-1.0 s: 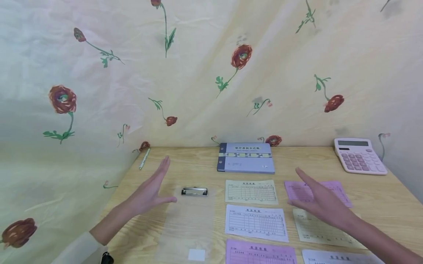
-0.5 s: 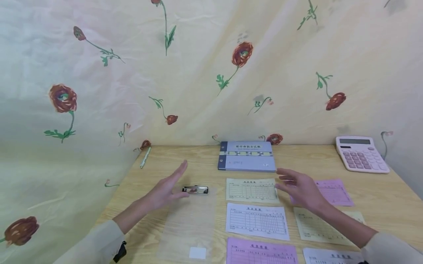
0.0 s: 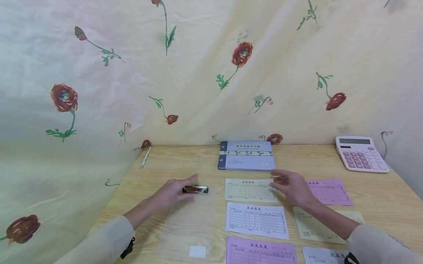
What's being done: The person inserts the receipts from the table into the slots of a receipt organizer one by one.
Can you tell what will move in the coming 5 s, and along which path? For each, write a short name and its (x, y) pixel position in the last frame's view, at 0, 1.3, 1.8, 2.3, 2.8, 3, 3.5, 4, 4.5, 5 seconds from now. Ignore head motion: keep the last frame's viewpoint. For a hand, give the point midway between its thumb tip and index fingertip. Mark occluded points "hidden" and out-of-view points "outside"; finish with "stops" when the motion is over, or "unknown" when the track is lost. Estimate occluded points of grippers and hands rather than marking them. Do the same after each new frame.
pale yellow receipt: (251, 191) (250, 192) (247, 186) (234, 181) (217, 208) (208, 218) (200, 220) (198, 218) (197, 216) (196, 215)
right hand: (277, 179) (271, 180) (267, 172) (256, 166) (237, 186) (227, 193) (218, 197) (215, 196) stops

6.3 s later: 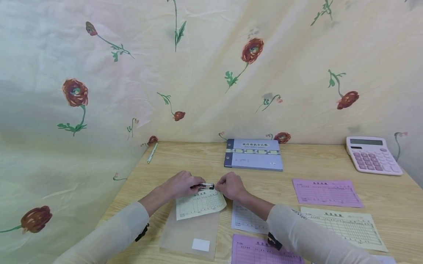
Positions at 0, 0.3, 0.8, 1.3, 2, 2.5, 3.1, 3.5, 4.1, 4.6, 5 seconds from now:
pale yellow receipt: (200, 203) (199, 201) (197, 196) stops
right hand: (223, 188) (223, 187) (223, 186) (224, 186) (223, 187) (222, 186) (222, 187) (222, 186) (223, 186) (227, 187) (242, 178)

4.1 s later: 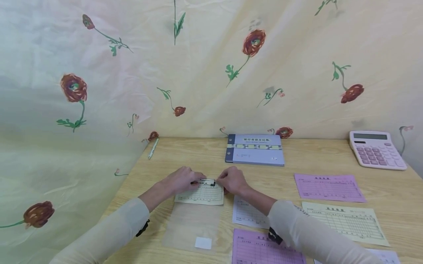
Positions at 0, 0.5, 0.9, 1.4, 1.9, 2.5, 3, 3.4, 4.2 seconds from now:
bluish white receipt: (252, 215) (252, 215) (252, 215) (252, 215) (252, 215) (252, 215) (268, 219) (266, 218) (238, 206)
right hand: (224, 182) (228, 182) (243, 174) (266, 184) (286, 200) (288, 204) (289, 202) (286, 195) (262, 182)

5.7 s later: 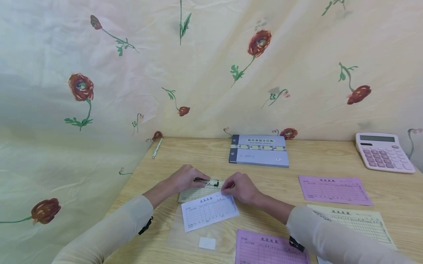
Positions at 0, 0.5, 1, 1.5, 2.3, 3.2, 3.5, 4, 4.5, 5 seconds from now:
bluish white receipt: (210, 211) (210, 206) (210, 204) (209, 202) (209, 199) (206, 192) stops

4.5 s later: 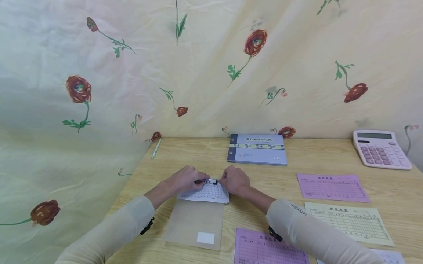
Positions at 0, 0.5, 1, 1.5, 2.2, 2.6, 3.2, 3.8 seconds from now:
right hand: (227, 183) (227, 184) (229, 184) (228, 185) (227, 186) (228, 186) (242, 179) (274, 199)

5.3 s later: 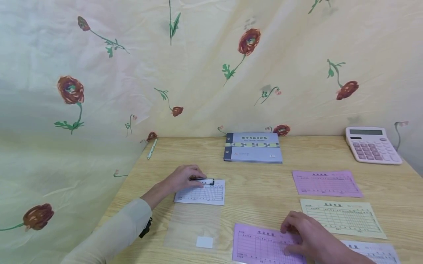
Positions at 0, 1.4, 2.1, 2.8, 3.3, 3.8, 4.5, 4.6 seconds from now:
pink receipt: (270, 246) (265, 230) (237, 216) (212, 205) (207, 202) (208, 203) (201, 200) (200, 199)
right hand: (288, 242) (284, 220) (255, 201) (230, 191) (224, 187) (228, 186) (224, 186) (223, 186)

